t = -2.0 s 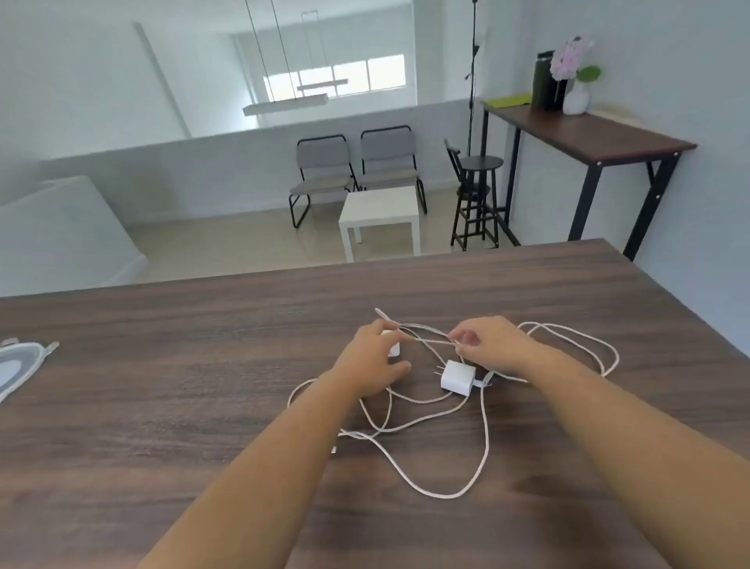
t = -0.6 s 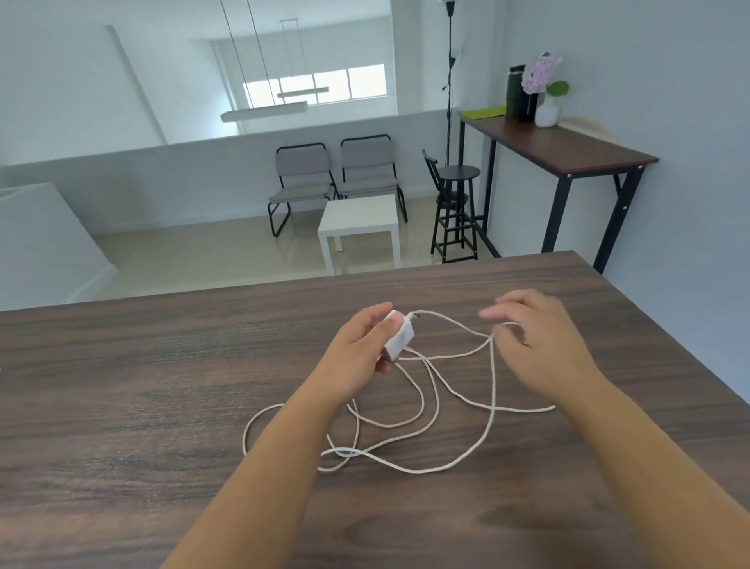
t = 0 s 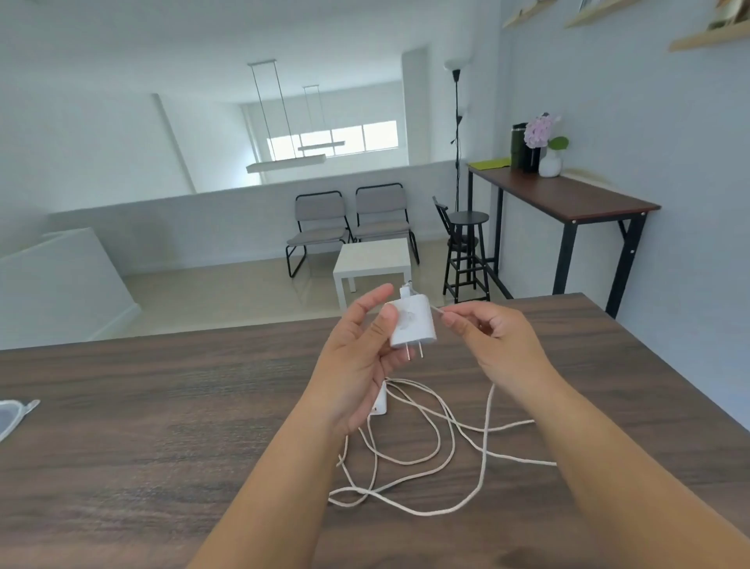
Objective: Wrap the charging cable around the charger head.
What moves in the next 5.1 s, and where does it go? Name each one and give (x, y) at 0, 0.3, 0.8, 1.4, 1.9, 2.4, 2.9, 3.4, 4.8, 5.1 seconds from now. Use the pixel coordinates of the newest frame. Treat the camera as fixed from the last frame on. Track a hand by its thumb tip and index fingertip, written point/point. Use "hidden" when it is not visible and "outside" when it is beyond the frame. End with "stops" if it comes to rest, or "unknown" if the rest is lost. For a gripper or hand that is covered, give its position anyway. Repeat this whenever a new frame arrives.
white charger with thick cable: (411, 320) (392, 284) (402, 325) (412, 375) (418, 386) (374, 328) (390, 352) (402, 385) (380, 349) (356, 290)
left hand: (392, 308)/(397, 290) (388, 286)/(377, 259) (409, 338)/(397, 301) (403, 382)/(411, 336) (408, 389)/(416, 351) (371, 333)/(365, 309) (394, 354)/(381, 325) (408, 394)/(406, 352) (366, 344)/(383, 334) (337, 287)/(354, 277)
right hand: (444, 314)/(437, 311) (426, 342)/(406, 319) (430, 340)/(432, 351) (434, 323)/(424, 319) (426, 352)/(422, 355) (412, 406)/(391, 393) (417, 384)/(410, 392) (406, 372)/(404, 372) (470, 370)/(459, 361) (501, 420)/(494, 422)

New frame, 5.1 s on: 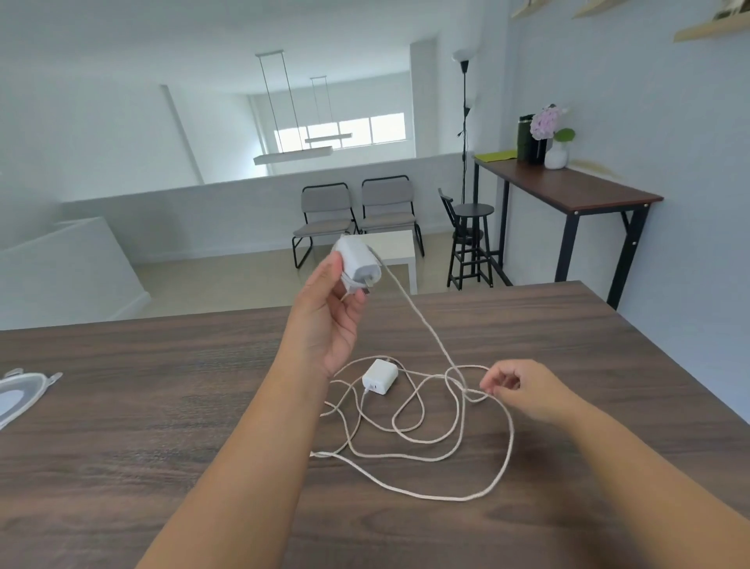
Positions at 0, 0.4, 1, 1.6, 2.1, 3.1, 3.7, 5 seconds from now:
white charger with thick cable: (357, 263) (405, 260) (381, 251) (401, 291) (411, 299) (397, 327) (397, 347) (374, 257)
left hand: (340, 259)/(355, 252) (391, 253)/(404, 242) (374, 244)/(363, 244) (407, 297)/(392, 281) (406, 312)/(402, 284) (393, 333)/(393, 311) (388, 353)/(390, 329) (368, 261)/(363, 252)
right hand: (492, 392)/(485, 393) (462, 291)/(447, 270) (408, 321)/(382, 299) (429, 293)/(431, 300) (425, 284)/(428, 300) (415, 315)/(430, 319) (406, 304)/(414, 312) (422, 353)/(408, 339)

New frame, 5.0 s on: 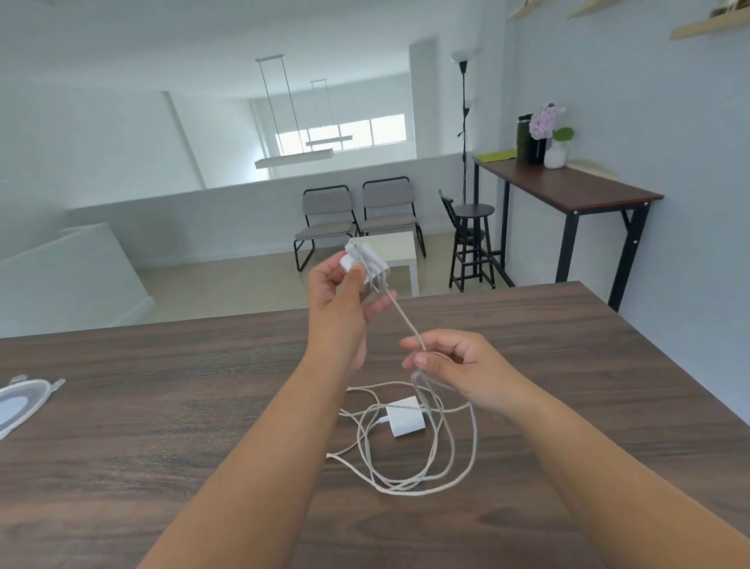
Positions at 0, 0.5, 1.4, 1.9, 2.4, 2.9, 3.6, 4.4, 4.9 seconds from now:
white charger with thick cable: (366, 263) (369, 148) (336, 158) (293, 139) (360, 218) (374, 271) (369, 274) (391, 319) (403, 348)
left hand: (360, 267)/(355, 258) (367, 147)/(356, 144) (334, 156)/(326, 152) (287, 140)/(284, 137) (356, 221)/(347, 209) (379, 270)/(377, 251) (365, 277)/(364, 258) (386, 315)/(382, 280) (389, 346)/(397, 320)
right hand: (415, 358)/(401, 345) (466, 311)/(452, 349) (401, 300)/(386, 308) (503, 386)/(495, 388) (381, 277)/(379, 266) (388, 272)/(391, 285) (382, 287)/(378, 304) (395, 285)/(404, 285) (411, 306)/(412, 320)

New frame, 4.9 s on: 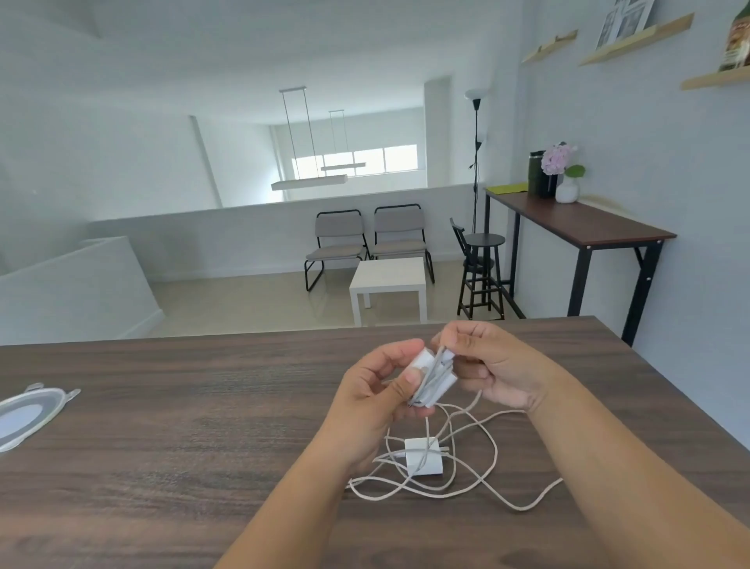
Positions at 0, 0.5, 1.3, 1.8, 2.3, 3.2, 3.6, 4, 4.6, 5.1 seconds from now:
white charger with thick cable: (430, 377) (433, 381) (411, 375) (392, 383) (346, 346) (376, 373) (389, 416) (384, 406) (377, 338) (411, 346)
left hand: (417, 375)/(424, 349) (421, 366)/(427, 357) (411, 385)/(398, 355) (389, 392)/(391, 361) (330, 347)/(335, 341) (373, 377)/(353, 359) (393, 422)/(387, 395) (375, 409)/(375, 388) (362, 335)/(366, 325) (393, 343)/(402, 330)
right hand: (441, 336)/(438, 349) (452, 351)/(447, 365) (432, 408)/(418, 410) (415, 385)/(411, 373) (407, 388)/(384, 384) (383, 406)/(390, 421) (390, 422)/(407, 411) (423, 385)/(436, 393) (462, 425)/(460, 367) (447, 349)/(437, 343)

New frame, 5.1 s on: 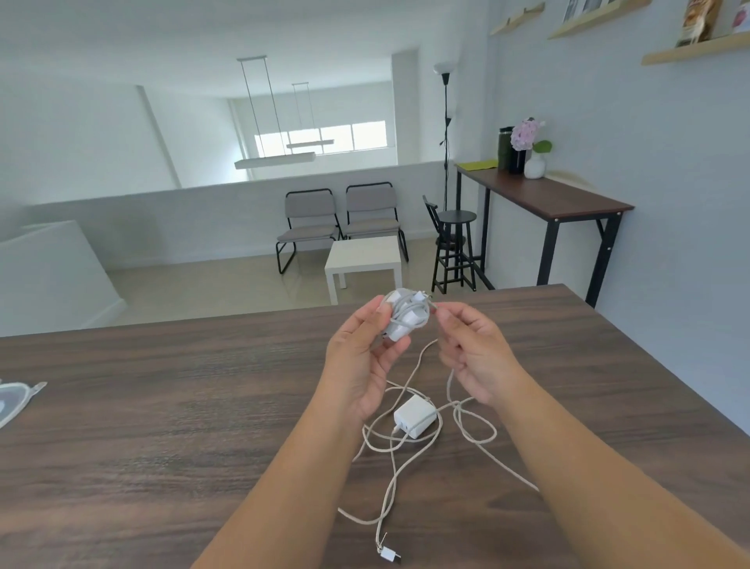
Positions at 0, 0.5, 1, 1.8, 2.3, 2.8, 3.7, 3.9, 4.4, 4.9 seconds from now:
white charger with thick cable: (404, 313) (399, 331) (417, 359) (433, 368) (413, 345) (407, 344) (374, 288) (350, 266) (326, 265) (296, 226)
white charger with thin cable: (415, 415) (415, 415) (415, 415) (415, 415) (415, 415) (415, 415) (415, 415) (415, 415) (429, 415) (439, 416)
left hand: (389, 309)/(393, 299) (393, 330)/(384, 313) (420, 362)/(411, 342) (433, 371)/(425, 343) (411, 350)/(406, 326) (410, 349)/(396, 327) (360, 287)/(365, 284) (335, 267)/(345, 265) (310, 268)/(321, 265) (275, 231)/(289, 227)
right hand: (438, 314)/(428, 309) (415, 359)/(402, 350) (426, 358)/(426, 361) (428, 335)/(429, 347) (413, 359)/(396, 360) (435, 377)/(412, 364) (479, 381)/(467, 382) (497, 384)/(485, 389) (506, 373)/(510, 395) (506, 290)/(486, 270)

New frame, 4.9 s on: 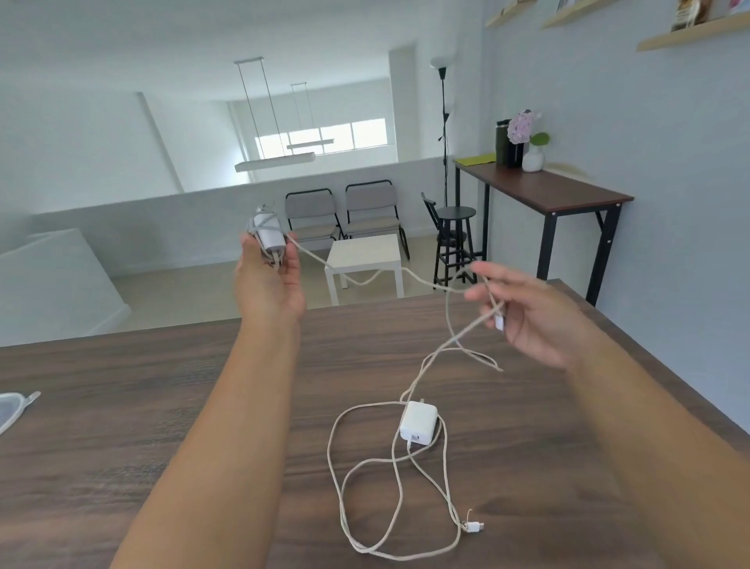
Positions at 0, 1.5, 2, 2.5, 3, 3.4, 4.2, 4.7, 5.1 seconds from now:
white charger with thick cable: (268, 231) (282, 229) (370, 279) (284, 267) (277, 279) (375, 335) (374, 355) (353, 353) (392, 357)
left hand: (250, 236)/(265, 232) (264, 232)/(276, 228) (347, 273)/(349, 271) (260, 267)/(270, 262) (257, 281)/(264, 277) (357, 330)/(355, 327) (357, 353)/(364, 342) (335, 350)/(342, 341) (372, 356)/(379, 341)
right hand: (486, 290)/(467, 270) (448, 227)/(442, 214) (369, 304)/(366, 269) (446, 375)/(435, 375) (496, 376)/(482, 411) (480, 385)/(482, 382) (483, 464)/(477, 460) (517, 425)/(489, 382) (410, 387)/(395, 371)

